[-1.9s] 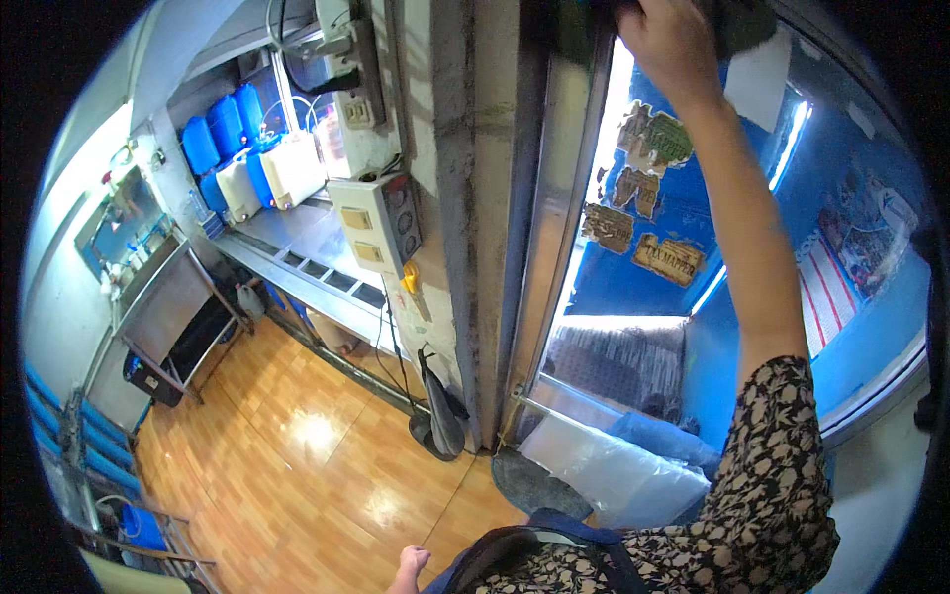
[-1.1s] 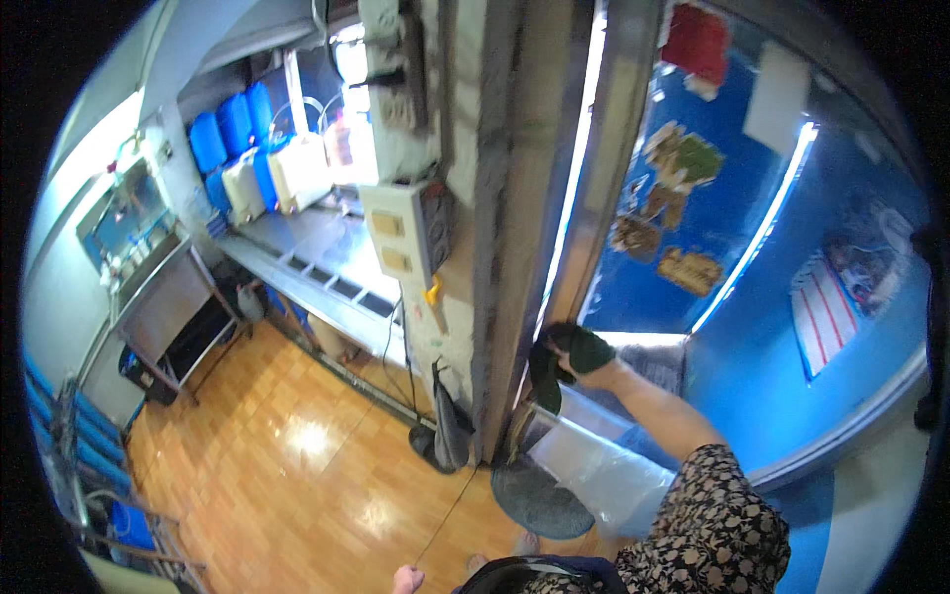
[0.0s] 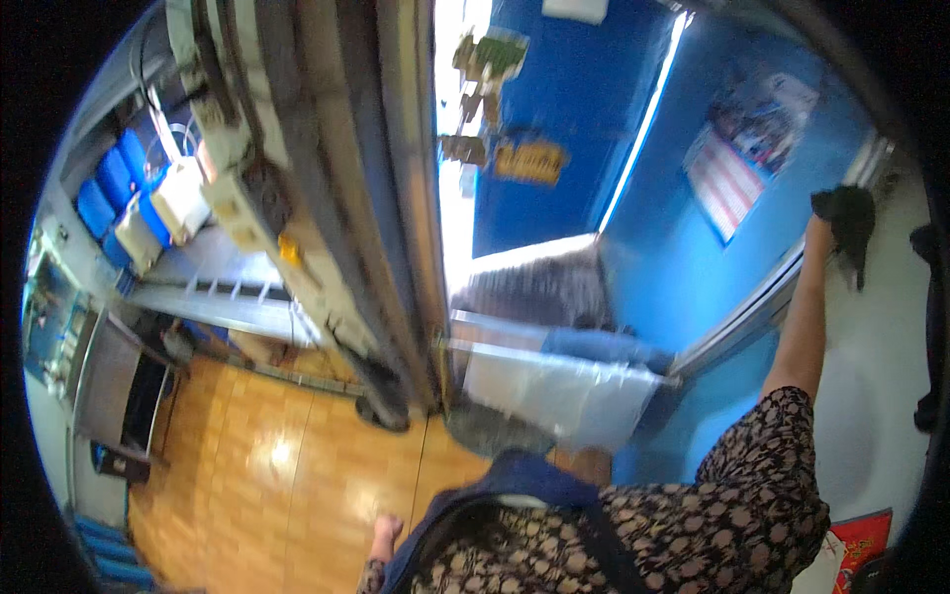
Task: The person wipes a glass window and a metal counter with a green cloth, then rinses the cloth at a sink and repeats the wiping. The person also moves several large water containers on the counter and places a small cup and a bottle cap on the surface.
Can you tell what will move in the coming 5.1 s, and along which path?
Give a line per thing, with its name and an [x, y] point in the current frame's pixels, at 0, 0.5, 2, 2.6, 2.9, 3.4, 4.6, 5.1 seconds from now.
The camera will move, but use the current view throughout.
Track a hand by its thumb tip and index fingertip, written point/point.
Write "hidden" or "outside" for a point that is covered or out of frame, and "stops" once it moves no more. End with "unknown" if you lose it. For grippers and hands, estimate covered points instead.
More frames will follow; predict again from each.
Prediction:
green cloth: [849, 223] [542, 388] [177, 386] [165, 346] [112, 356] [75, 325] [57, 342] [60, 335]
left hand: [401, 521]/[397, 524] [389, 535]/[382, 532] [270, 553]/[272, 554] [148, 462]/[146, 463] [120, 449]/[115, 454] [64, 412]/[63, 410] [49, 366]/[46, 361] [89, 398]/[90, 400]
right hand: [813, 205]/[822, 202] [548, 386]/[547, 387] [178, 378]/[175, 377] [165, 339]/[164, 338] [110, 351]/[110, 354] [74, 314]/[75, 317] [59, 333]/[57, 334] [58, 324]/[60, 324]

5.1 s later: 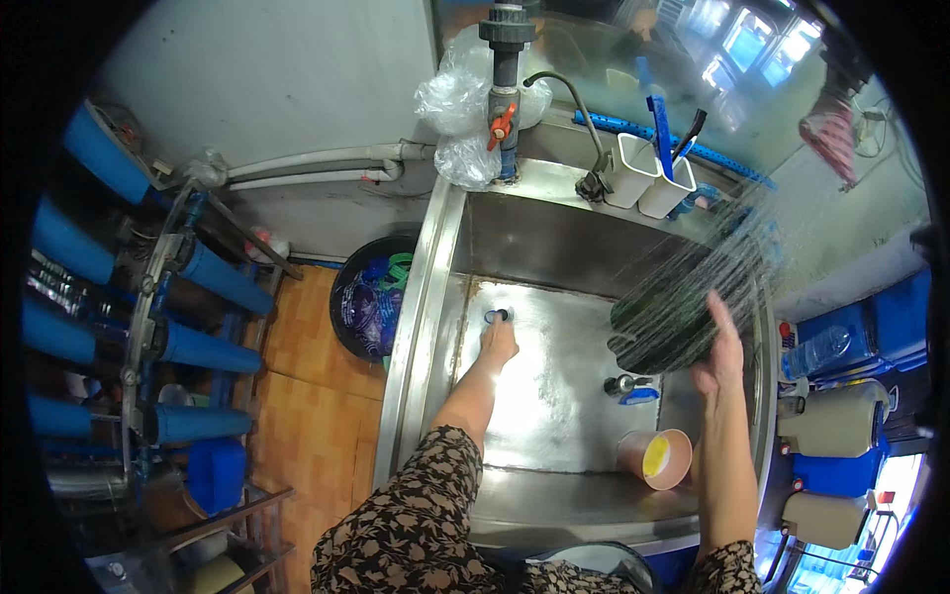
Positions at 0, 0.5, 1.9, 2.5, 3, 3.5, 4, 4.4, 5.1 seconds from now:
green cloth: [663, 319] [633, 357] [637, 370] [652, 297] [630, 307] [626, 306] [637, 304] [630, 331] [619, 335]
left hand: [510, 339]/[507, 333] [499, 351]/[496, 346] [651, 356]/[643, 308] [654, 278]/[656, 263] [613, 296]/[628, 307] [611, 275]/[630, 278] [620, 287]/[630, 297] [657, 274]/[641, 262] [675, 291]/[655, 269]
right hand: [704, 310]/[697, 300] [661, 388]/[652, 348] [672, 291]/[672, 287] [680, 293]/[648, 284] [626, 304]/[638, 301] [655, 281]/[647, 274] [649, 288]/[650, 296] [637, 328]/[630, 314] [628, 367]/[621, 337]

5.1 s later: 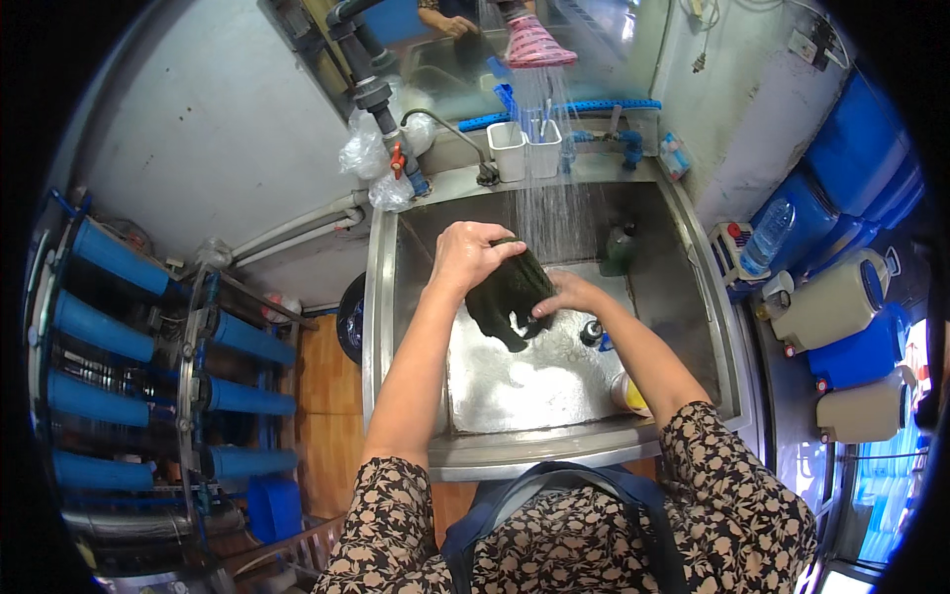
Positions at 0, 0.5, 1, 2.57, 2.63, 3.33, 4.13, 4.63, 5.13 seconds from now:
green cloth: [509, 293] [545, 301] [606, 269] [554, 290] [557, 285] [536, 337] [545, 387] [550, 414] [584, 403]
orange valve handle: [396, 160] [396, 160] [396, 160] [396, 160] [396, 160] [396, 160] [396, 160] [396, 160] [414, 195]
left hand: [518, 247]/[504, 239] [517, 346]/[497, 302] [569, 287]/[563, 268] [530, 270]/[549, 275] [529, 270]/[549, 274] [556, 300]/[563, 310] [578, 397]/[569, 396] [524, 235]/[534, 245] [433, 184]/[419, 202]
right hand: [537, 316]/[534, 297] [548, 260]/[554, 232] [624, 246]/[621, 236] [542, 257]/[539, 263] [553, 249]/[547, 255] [523, 398]/[521, 399] [514, 435]/[505, 436] [548, 414]/[546, 419] [573, 391]/[569, 399]

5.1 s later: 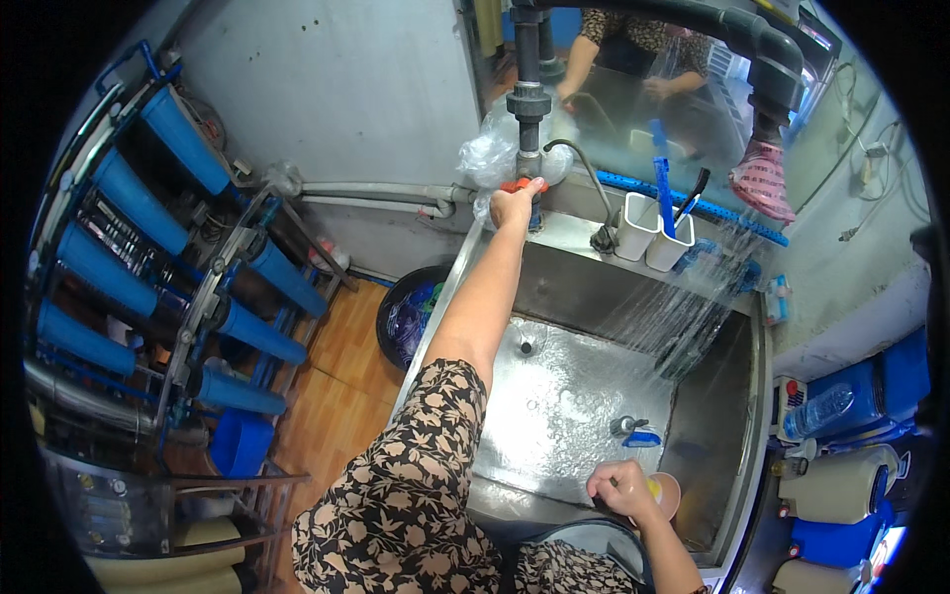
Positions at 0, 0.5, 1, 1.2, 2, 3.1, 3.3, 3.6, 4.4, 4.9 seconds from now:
green cloth: [606, 500] [636, 414] [573, 442] [573, 450] [574, 494] outside outside outside outside outside
left hand: [542, 183]/[515, 195] [604, 381]/[620, 361] [608, 440]/[611, 423] [596, 443]/[596, 431] [619, 504]/[601, 491] outside outside outside outside outside
right hand: [601, 483]/[593, 490] [673, 399]/[678, 398] [553, 498]/[551, 492] [538, 481]/[534, 475] [591, 503]/[593, 460] outside outside outside outside unknown

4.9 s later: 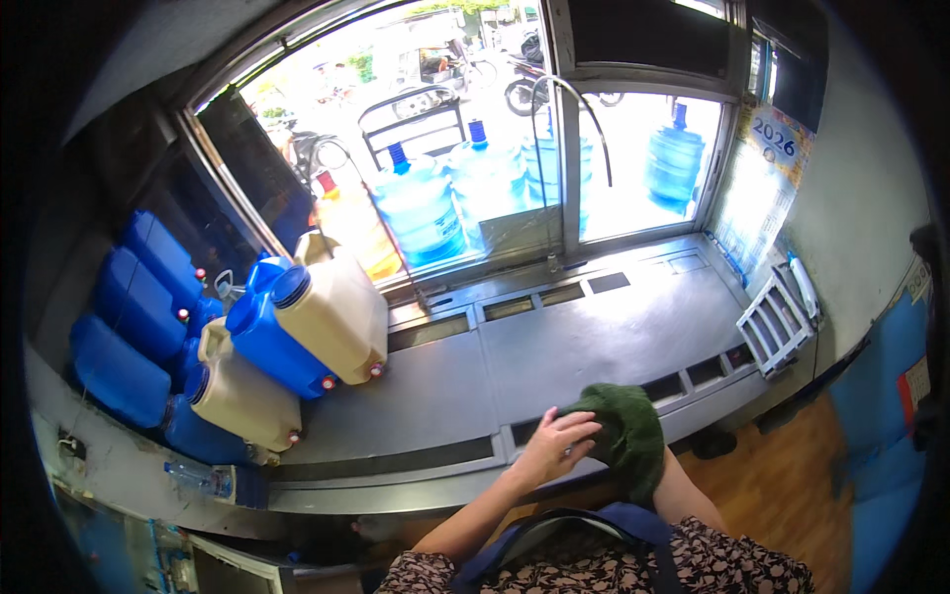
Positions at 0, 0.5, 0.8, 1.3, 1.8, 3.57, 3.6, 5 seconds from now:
green cloth: [623, 431] [672, 323] [622, 151] [594, 227] [590, 114] [672, 134] [668, 122] [599, 178]
left hand: [588, 446]/[595, 428] [571, 411]/[548, 391] [577, 412]/[545, 388] [579, 424]/[546, 397] [577, 421]/[544, 395] [577, 429]/[541, 404] [577, 428]/[541, 403] [579, 422]/[546, 398]
right hand: [585, 444]/[589, 408] [654, 324]/[651, 318] [624, 154]/[615, 147] [589, 230]/[586, 227] [598, 129]/[591, 118] [660, 131]/[669, 132] [658, 124]/[669, 125] [594, 188]/[582, 181]

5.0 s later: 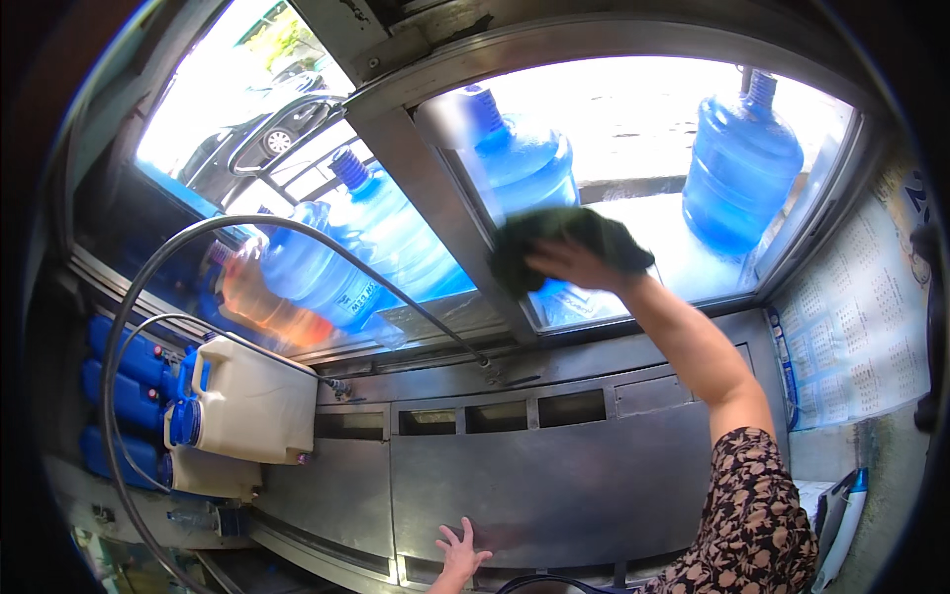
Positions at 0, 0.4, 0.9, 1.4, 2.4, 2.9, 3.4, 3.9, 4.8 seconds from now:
green cloth: [564, 245] [785, 130] [750, 280] [807, 129] [641, 299] [524, 110] [602, 336] [685, 346] [615, 493]
right hand: [551, 267]/[526, 257] [763, 137]/[779, 105] [765, 260]/[763, 259] [787, 106]/[819, 115] [626, 269]/[627, 259] [462, 180]/[454, 134] [602, 345]/[601, 339] [675, 350]/[685, 327] [620, 512]/[613, 496]

